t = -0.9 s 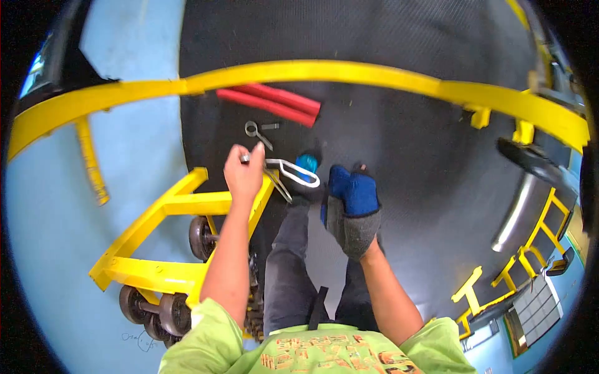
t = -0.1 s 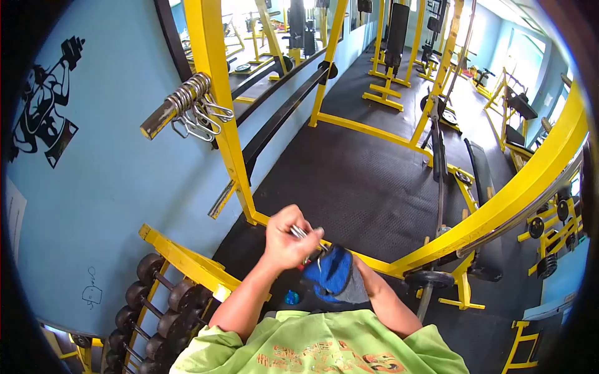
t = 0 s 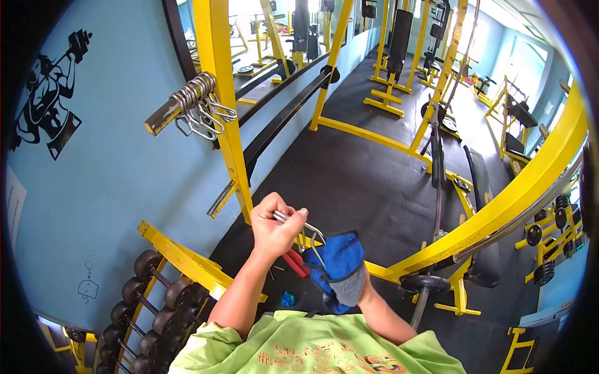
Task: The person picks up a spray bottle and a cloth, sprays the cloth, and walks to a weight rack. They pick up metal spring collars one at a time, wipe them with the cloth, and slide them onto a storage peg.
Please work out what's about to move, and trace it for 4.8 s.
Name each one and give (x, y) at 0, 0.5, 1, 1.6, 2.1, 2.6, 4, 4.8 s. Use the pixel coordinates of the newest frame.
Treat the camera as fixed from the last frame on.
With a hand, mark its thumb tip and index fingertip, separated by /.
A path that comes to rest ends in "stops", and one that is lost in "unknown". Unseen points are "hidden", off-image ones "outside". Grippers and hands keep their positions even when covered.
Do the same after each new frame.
metal spring collar: (305, 230) (324, 243) (328, 264) (335, 264) (336, 272) (339, 279) (339, 253) (340, 249)
blue and gray cloth: (338, 269) (342, 284) (347, 267) (369, 270) (355, 280) (365, 279) (371, 279) (357, 274)
left hand: (306, 215)/(286, 224) (330, 224)/(313, 229) (347, 235)/(325, 238) (349, 242)/(329, 245) (353, 249)/(334, 251) (350, 243)/(339, 241) (317, 243)/(322, 246) (325, 252)/(338, 251)
right hand: (320, 276)/(317, 266) (320, 288)/(315, 276) (320, 272)/(315, 255) (330, 280)/(331, 261) (333, 277)/(331, 263) (343, 267)/(345, 258) (362, 265)/(365, 265) (329, 271)/(330, 267)

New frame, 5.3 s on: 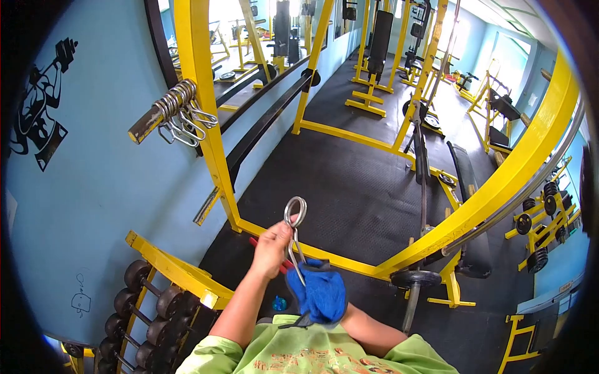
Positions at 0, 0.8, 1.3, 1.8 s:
metal spring collar: (295, 232) (292, 235) (296, 245) (292, 243)
blue and gray cloth: (318, 295) (326, 248) (317, 264) (324, 273)
left hand: (296, 231)/(304, 225) (295, 243)/(299, 239) (300, 253)/(297, 252) (305, 253)/(306, 251)
right hand: (305, 280)/(300, 278) (319, 254)/(325, 245) (311, 271)/(317, 261) (338, 260)/(334, 260)

